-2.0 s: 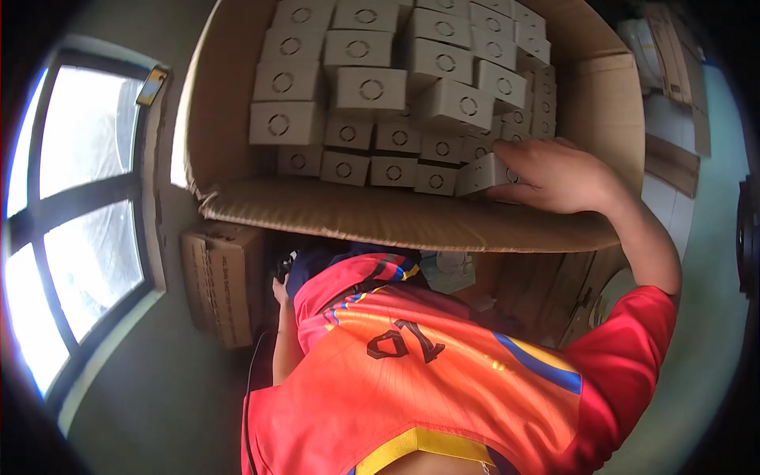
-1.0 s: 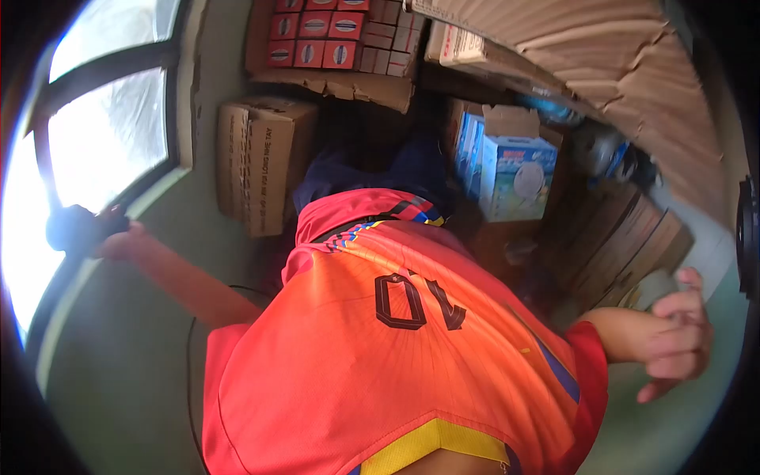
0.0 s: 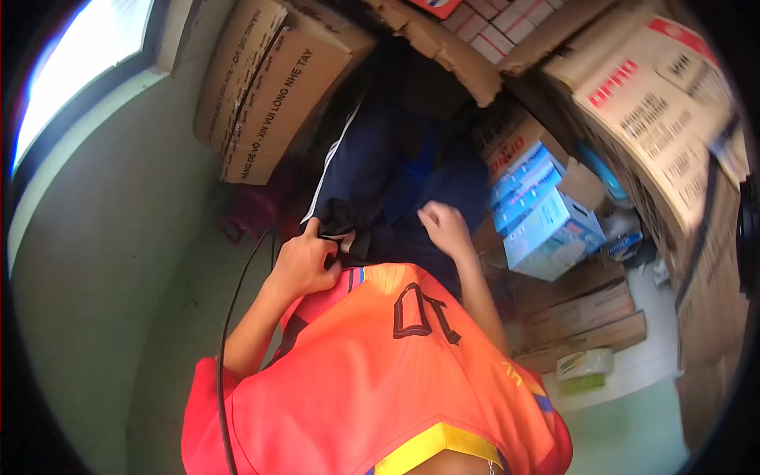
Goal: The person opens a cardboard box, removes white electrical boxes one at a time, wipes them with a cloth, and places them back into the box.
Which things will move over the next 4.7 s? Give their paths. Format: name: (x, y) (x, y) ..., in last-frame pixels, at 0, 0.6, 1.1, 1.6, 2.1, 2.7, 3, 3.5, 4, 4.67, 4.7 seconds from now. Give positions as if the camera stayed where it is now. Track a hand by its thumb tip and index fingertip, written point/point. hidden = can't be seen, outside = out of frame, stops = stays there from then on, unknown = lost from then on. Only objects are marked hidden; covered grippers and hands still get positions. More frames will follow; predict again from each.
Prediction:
black cloth with a pale stripe: (340, 226) (311, 213) (319, 188) (319, 201) (328, 222) (331, 175) (335, 145) (353, 163) (357, 153) (335, 256) (329, 265)
brown MPE cardboard box: (279, 89) (279, 89) (279, 89) (279, 89) (279, 89) (279, 89) (279, 89) (279, 89) (279, 89) (293, 100) (295, 97)
blue plastic stool: (418, 166) (406, 131) (402, 148) hidden hidden (368, 177) (368, 177) (368, 177) (354, 150) hidden hidden
left hand: (334, 267)/(328, 261) (311, 236)/(303, 238) (318, 209)/(309, 212) (324, 215)/(318, 213) (336, 230)/(333, 230) (330, 176)/(331, 176) (335, 147)/(336, 148) (361, 170)/(357, 157) (370, 160)/(371, 152) (331, 268)/(327, 257) (326, 279)/(321, 270)
right hand: (424, 212)/(429, 218) (381, 165)/(380, 156) (357, 163)/(355, 151) (354, 158)/(349, 144) (421, 197)/(433, 184) (399, 122)/(415, 100) (380, 108)/(387, 86) (358, 119)/(359, 97) (238, 133)/(218, 118) (328, 184)/(323, 180) (333, 182)/(328, 178)

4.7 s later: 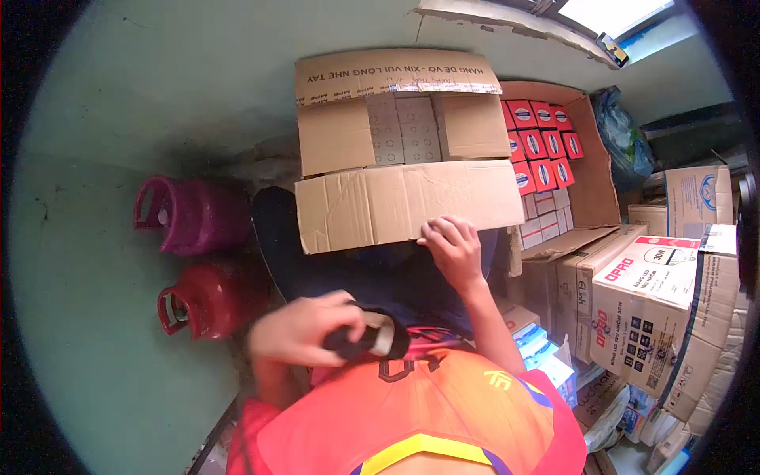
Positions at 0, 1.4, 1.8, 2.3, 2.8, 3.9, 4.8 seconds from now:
black cloth with a pale stripe: (370, 336) (341, 194) (337, 197) (303, 201) (283, 199) (256, 215) (279, 208)
brown MPE cardboard box: (404, 148) (403, 140) (397, 130) (402, 131) (402, 137) (386, 142) (396, 137)
left hand: (338, 361)/(347, 338) (403, 159)/(379, 142) (371, 143)/(357, 128) (287, 128)/(283, 119) (250, 144)/(251, 125) (237, 197)/(229, 186) (283, 215)/(281, 209)
right hand: (422, 240)/(428, 230) (445, 136)/(446, 130) (455, 129)/(453, 125) (509, 113)/(510, 109) (539, 107)/(538, 101) (452, 95)/(459, 68) unknown

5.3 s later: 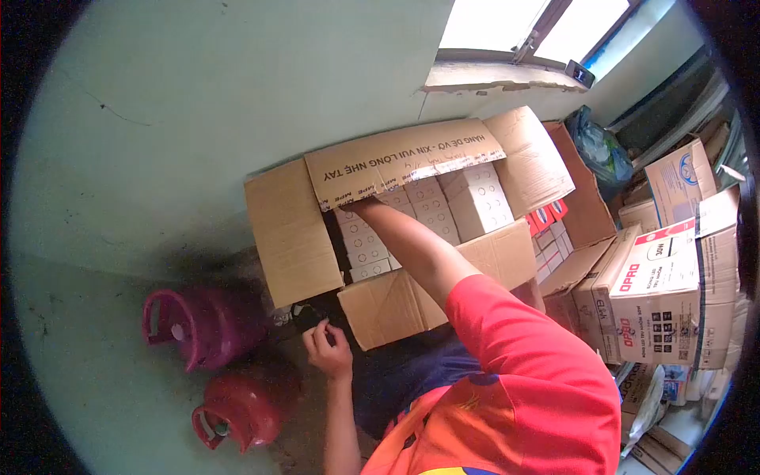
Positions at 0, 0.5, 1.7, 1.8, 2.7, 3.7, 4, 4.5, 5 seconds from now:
black cloth with a pale stripe: (313, 318) (316, 316) (319, 317) (323, 319) (500, 364) (500, 364) (500, 364) (500, 364) (590, 316)
square white electrical box: hidden hidden hidden (360, 202) (478, 296) (454, 278) (464, 285) (445, 301) (466, 302)
left hand: (329, 327)/(325, 321) (329, 327)/(325, 321) (330, 324)/(329, 319) (333, 326)/(332, 321) (465, 332)/(426, 299) (458, 311)/(446, 302) (456, 317)/(451, 304) (436, 306)/(427, 295) (442, 310)/(435, 295)

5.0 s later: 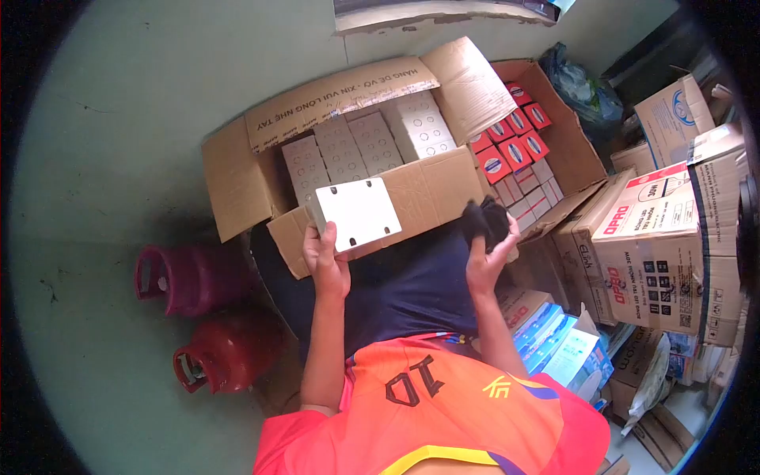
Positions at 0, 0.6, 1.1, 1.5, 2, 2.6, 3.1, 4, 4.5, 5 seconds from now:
black cloth with a pale stripe: (484, 222) (407, 185) (376, 238) (398, 214) (433, 206) (438, 182) (397, 217) (370, 238) (362, 280) (393, 206)
square white electrical box: (355, 216) (385, 224) (365, 213) (370, 222) (375, 216) (400, 231) (364, 221) (361, 236) (357, 222) (376, 246)
left hand: (328, 224)/(329, 212) (361, 220)/(379, 212) (330, 215)/(353, 204) (341, 224)/(363, 213) (325, 235)/(344, 209) (394, 221)/(376, 202) (341, 220)/(366, 214) (329, 226)/(358, 218) (328, 223)/(363, 212) (339, 229)/(366, 217)
right hand: (471, 236)/(499, 211) (410, 204)/(425, 165) (395, 252)/(393, 219) (404, 228)/(411, 193) (448, 198)/(431, 186) (439, 188)/(449, 173) (395, 223)/(408, 195) (378, 244)/(379, 215) (380, 278)/(377, 248) (399, 219)/(408, 188)

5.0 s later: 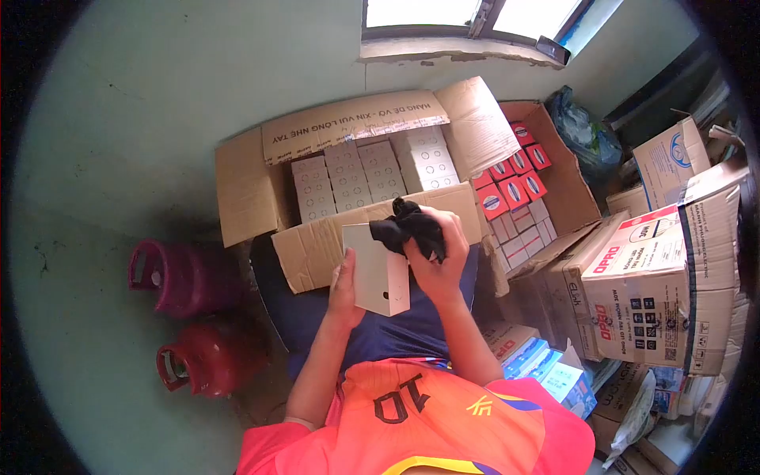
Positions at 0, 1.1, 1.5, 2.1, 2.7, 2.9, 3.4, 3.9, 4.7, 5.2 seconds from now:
black cloth with a pale stripe: (410, 229) (351, 220) (334, 217) (340, 235) (362, 254) (319, 237) (377, 261) (367, 243) (348, 221) (374, 253)
square white electrical box: (376, 268) (370, 254) (378, 249) (388, 248) (405, 204) (387, 226) (399, 198) (374, 239) (382, 243) (374, 233)
left hand: (344, 249)/(370, 240) (349, 246)/(353, 232) (325, 234)/(332, 230) (339, 238)/(332, 226) (351, 254)/(342, 239) (311, 235)/(296, 226) (377, 261)/(369, 244) (359, 242)/(330, 251) (344, 229)/(323, 241) (366, 255)/(342, 265)
right hand: (404, 244)/(415, 216) (426, 230)/(409, 216) (406, 247)/(414, 215) (419, 237)/(407, 223) (427, 215)/(412, 205) (402, 239)/(396, 225) (408, 222)/(410, 211) (373, 265)/(384, 249) (398, 264)/(398, 246) (395, 267)/(391, 246)

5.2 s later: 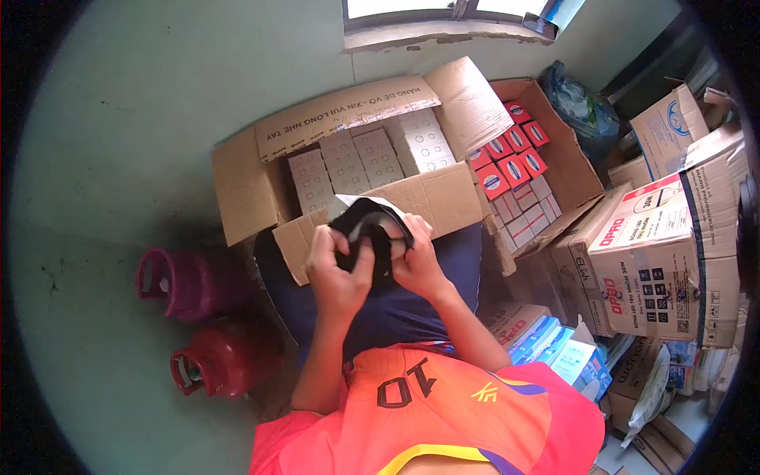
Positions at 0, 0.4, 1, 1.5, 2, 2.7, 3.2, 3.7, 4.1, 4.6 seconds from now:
black cloth with a pale stripe: (370, 235) (324, 224) (364, 225) (386, 189) (351, 246) (365, 248) (366, 247) (358, 257) (386, 256) (384, 261)
square white electrical box: (370, 217) (359, 271) (353, 267) (367, 224) (338, 253) (346, 250) (343, 252) (331, 259) (359, 266) (363, 261)
left hand: (362, 238)/(339, 250) (318, 222)/(320, 211) (340, 222)/(346, 221) (380, 256)/(329, 216) (316, 252)/(344, 228) (324, 241)/(353, 225) (326, 255)/(345, 228) (305, 254)/(328, 236) (344, 262)/(360, 241) (343, 261)/(361, 239)
right hand: (395, 250)/(389, 229) (377, 278)/(374, 256) (370, 274)/(363, 249) (376, 230)/(380, 216) (369, 289)/(341, 263) (380, 285)/(346, 244) (359, 277)/(360, 247) (368, 280)/(365, 253) (376, 264)/(380, 240) (370, 273)/(376, 248)

